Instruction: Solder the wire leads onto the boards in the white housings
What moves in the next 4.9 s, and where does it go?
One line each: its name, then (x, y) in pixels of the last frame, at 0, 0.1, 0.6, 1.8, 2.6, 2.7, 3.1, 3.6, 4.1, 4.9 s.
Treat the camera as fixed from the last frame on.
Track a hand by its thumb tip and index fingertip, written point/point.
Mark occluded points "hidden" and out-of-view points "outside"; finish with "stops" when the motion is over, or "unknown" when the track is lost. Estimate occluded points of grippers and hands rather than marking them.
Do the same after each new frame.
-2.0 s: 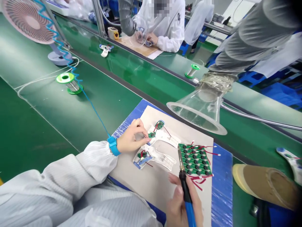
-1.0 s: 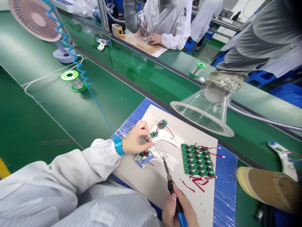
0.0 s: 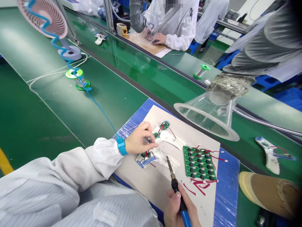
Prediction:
blue-handled soldering iron: (176, 189) (177, 189) (177, 190) (191, 176) (185, 170) (185, 170) (184, 170) (185, 169) (185, 168) (186, 167)
thin solder wire: (161, 148) (161, 148) (161, 148) (166, 129) stops
left hand: (159, 145)/(154, 144) (159, 145)/(154, 144) (159, 146)/(154, 144) (166, 129)/(161, 129) (165, 129)/(160, 129) (165, 129)/(161, 129) (165, 129)/(161, 129) (166, 130)/(161, 130) (167, 128)/(163, 128) (168, 130)/(163, 129)
right hand: (176, 193)/(178, 184) (176, 192)/(179, 184) (176, 194)/(181, 184) (187, 171)/(190, 165) (180, 163)/(183, 159) (180, 163)/(183, 158) (180, 164)/(184, 159) (181, 163)/(184, 158) (180, 160)/(184, 156) (180, 161)/(185, 156)

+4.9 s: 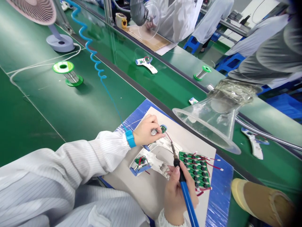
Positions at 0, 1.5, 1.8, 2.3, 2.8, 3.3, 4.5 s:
blue-handled soldering iron: (182, 177) (169, 194) (169, 193) (167, 192) (172, 196) (172, 215) (172, 216)
white housing with circuit board: (150, 161) (152, 162) (151, 162) (145, 165) (147, 167) stops
thin solder wire: (163, 135) (153, 159) (155, 158) (152, 152) (156, 162) (155, 163) (155, 164)
left hand: (165, 135)/(160, 134) (144, 161)/(146, 165) (154, 159)/(152, 163) (149, 157)/(144, 157) (156, 164)/(157, 163) (153, 163)/(152, 167) (153, 164)/(152, 167)
right hand: (175, 169)/(181, 164) (168, 184)/(165, 172) (169, 184)/(165, 171) (166, 185)/(162, 171) (167, 186)/(167, 177) (167, 209)/(170, 206) (166, 209)/(170, 205)

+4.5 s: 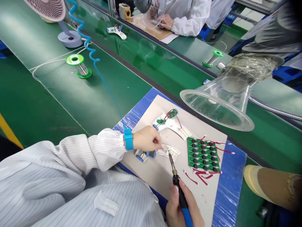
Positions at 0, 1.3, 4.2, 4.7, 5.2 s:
blue-handled soldering iron: (179, 191) (178, 186) hidden hidden (188, 167)
white housing with circuit board: (156, 151) (156, 152) (143, 79) (187, 72) (178, 71)
white housing with circuit board: (171, 124) (171, 124) (171, 124) (171, 124) (166, 136)
left hand: (160, 147)/(159, 150) (162, 145)/(161, 149) (151, 70)/(148, 74) (183, 78)/(176, 78) (173, 125)/(168, 126)
right hand: (174, 186)/(178, 182) (172, 180)/(177, 176) unknown

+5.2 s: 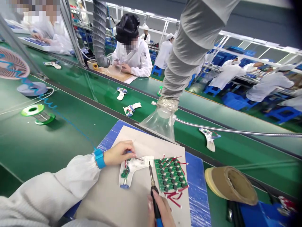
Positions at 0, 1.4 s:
blue-handled soldering iron: (154, 194) (142, 189)
white housing with circuit board: (133, 166) (126, 178)
left hand: (137, 153)/(135, 155) (126, 174)/(124, 176)
right hand: (152, 199)/(151, 190) (136, 177)/(140, 169)

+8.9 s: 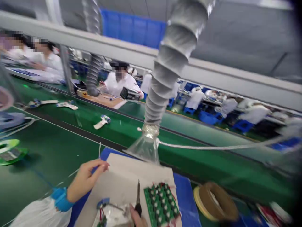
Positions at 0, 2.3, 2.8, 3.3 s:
white housing with circuit board: hidden hidden (119, 213) (111, 216)

